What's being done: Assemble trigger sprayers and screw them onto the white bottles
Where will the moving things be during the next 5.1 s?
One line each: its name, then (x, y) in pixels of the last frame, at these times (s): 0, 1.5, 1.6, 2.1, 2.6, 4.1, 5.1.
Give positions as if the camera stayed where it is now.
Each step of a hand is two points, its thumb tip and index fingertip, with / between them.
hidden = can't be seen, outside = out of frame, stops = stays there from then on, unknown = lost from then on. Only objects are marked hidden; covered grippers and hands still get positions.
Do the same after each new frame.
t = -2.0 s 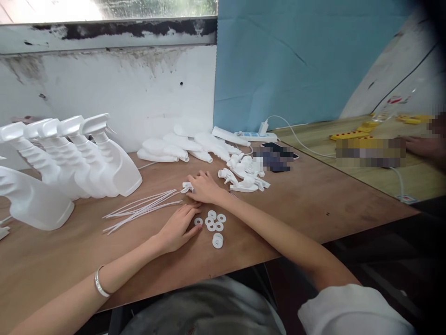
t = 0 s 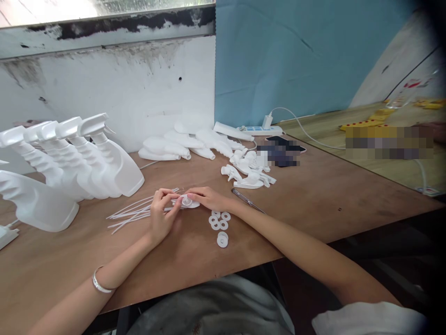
left hand: (181, 199)/(182, 199) (184, 200)/(184, 196) (185, 201)/(183, 197) (188, 205)/(186, 201) (189, 206)/(185, 199) (187, 207)/(187, 207) (187, 208)/(188, 209)
right hand: (189, 195)/(183, 200) (189, 196)/(182, 200) (189, 195)/(182, 199) (189, 196)/(184, 201) (189, 216)/(184, 202) (189, 212)/(184, 202) (189, 212)/(186, 204)

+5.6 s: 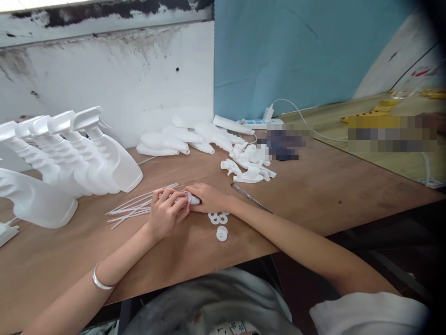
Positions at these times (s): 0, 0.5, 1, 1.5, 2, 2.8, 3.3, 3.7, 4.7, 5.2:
white trigger sprayer head: (192, 199) (187, 199) (185, 197) (183, 198) stops
thin white dip tube: hidden hidden hidden hidden hidden hidden hidden (156, 193) (179, 151) (168, 144)
left hand: (186, 203)/(188, 203) (186, 203)/(186, 201) (185, 202)/(183, 198) (184, 202)/(183, 199) (183, 200)/(183, 198) (184, 201)/(186, 195) (168, 204)/(171, 193) (146, 213)/(147, 213) (184, 164)/(184, 164) (177, 163)/(177, 163)
right hand: (187, 207)/(186, 199) (188, 207)/(184, 199) (187, 204)/(184, 190) (188, 203)/(188, 197) (188, 200)/(188, 197) (188, 202)/(184, 187) stops

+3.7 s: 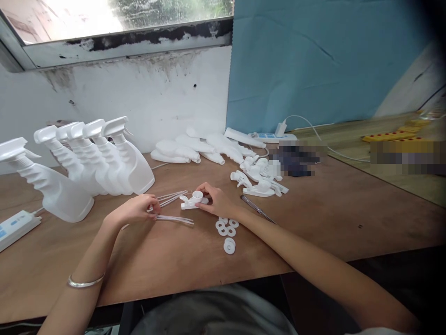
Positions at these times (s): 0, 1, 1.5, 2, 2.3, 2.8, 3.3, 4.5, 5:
thin white dip tube: (167, 197) (194, 160) (185, 153) (180, 152) (182, 154) (191, 153) (188, 153) (193, 158) (197, 160)
left hand: (156, 216)/(157, 216) (198, 173)/(198, 173) (192, 171)/(191, 171) (191, 170)/(189, 170) (192, 172)/(190, 173) (196, 185)/(195, 184) (196, 192)/(195, 191) (195, 195)/(194, 195) (197, 195)/(196, 196)

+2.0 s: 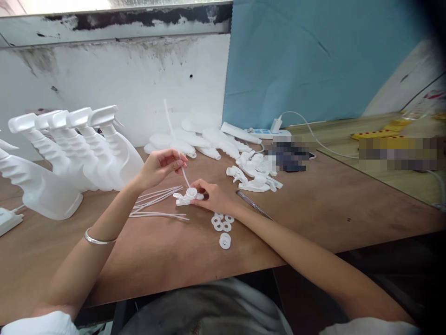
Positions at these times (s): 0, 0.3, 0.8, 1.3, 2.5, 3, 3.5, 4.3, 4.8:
white trigger sprayer head: (188, 197) (188, 197) (188, 197) (188, 197) (189, 198) (190, 198) (190, 193) (172, 190) (167, 189)
thin white dip tube: (175, 145) (177, 147) (186, 147) (183, 146) (188, 152) (193, 154) (195, 156) (193, 164) (182, 160)
white plastic bottle: (207, 150) (207, 150) (207, 150) (207, 150) (207, 150) (207, 150) (207, 150) (207, 150) (191, 142)
left hand: (187, 164)/(184, 165) (188, 166)/(186, 167) (191, 180)/(190, 179) (191, 187)/(191, 186) (191, 191)/(189, 191) (192, 191)/(191, 191) (198, 194)/(193, 183) (176, 194)/(171, 193) (169, 187)/(166, 187)
right hand: (193, 202)/(192, 191) (193, 202)/(192, 191) (193, 202)/(192, 190) (193, 202)/(191, 190) (191, 202)/(196, 192) (191, 201)/(196, 193) (193, 196)/(195, 188) (191, 158)/(191, 151) (176, 151)/(181, 142)

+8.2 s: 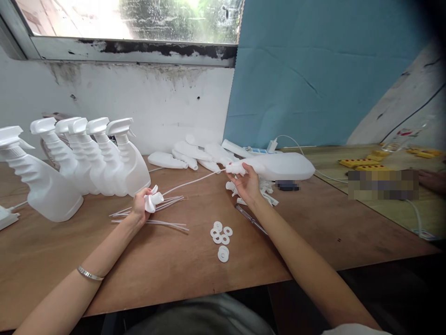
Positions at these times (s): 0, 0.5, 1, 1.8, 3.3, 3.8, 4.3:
white trigger sprayer head: (153, 199) (153, 199) (152, 200) (172, 202) (177, 206) (175, 206) (173, 204)
thin white dip tube: (191, 182) (190, 182) (191, 183) (184, 197) hidden hidden hidden
white plastic bottle: (274, 167) (268, 166) (272, 169) (233, 175) (228, 179) stops
left hand: (152, 193)/(152, 192) (152, 193)/(151, 192) (151, 193)/(151, 192) (171, 193)/(170, 195) (180, 202)/(181, 200) (176, 198)/(184, 202) (179, 198)/(184, 202)
right hand: (242, 165)/(245, 164) (241, 165)/(241, 164) (247, 164)/(247, 162) (204, 192)/(204, 181) (199, 197)/(195, 184) (197, 199)/(193, 188) (196, 199)/(193, 189)

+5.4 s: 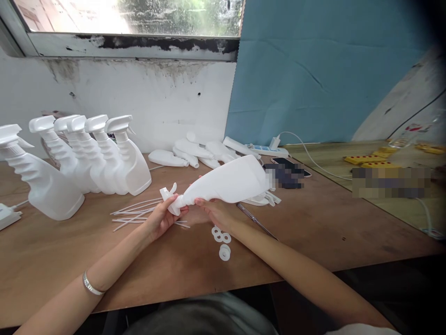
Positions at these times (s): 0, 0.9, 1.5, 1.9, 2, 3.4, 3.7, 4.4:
white trigger sprayer head: (172, 200) (171, 199) (169, 196) (171, 198) (172, 199) (172, 218) (144, 193) (151, 190)
white plastic bottle: (229, 181) (229, 180) (229, 180) (230, 180) (230, 180) (222, 179) (206, 162) (209, 174)
left hand: (179, 196)/(182, 198) (181, 199)/(182, 199) (183, 207)/(181, 197) (179, 196)/(183, 197) (179, 196)/(183, 197) (184, 216)/(185, 203) (169, 192)/(165, 187) (171, 191)/(168, 185)
right hand: (196, 199)/(193, 186) (197, 198)/(194, 192) (197, 199)/(194, 188) (198, 197)/(195, 188) (198, 197)/(195, 189) (199, 195)/(193, 193) (210, 185)/(218, 164) (244, 166)/(231, 158)

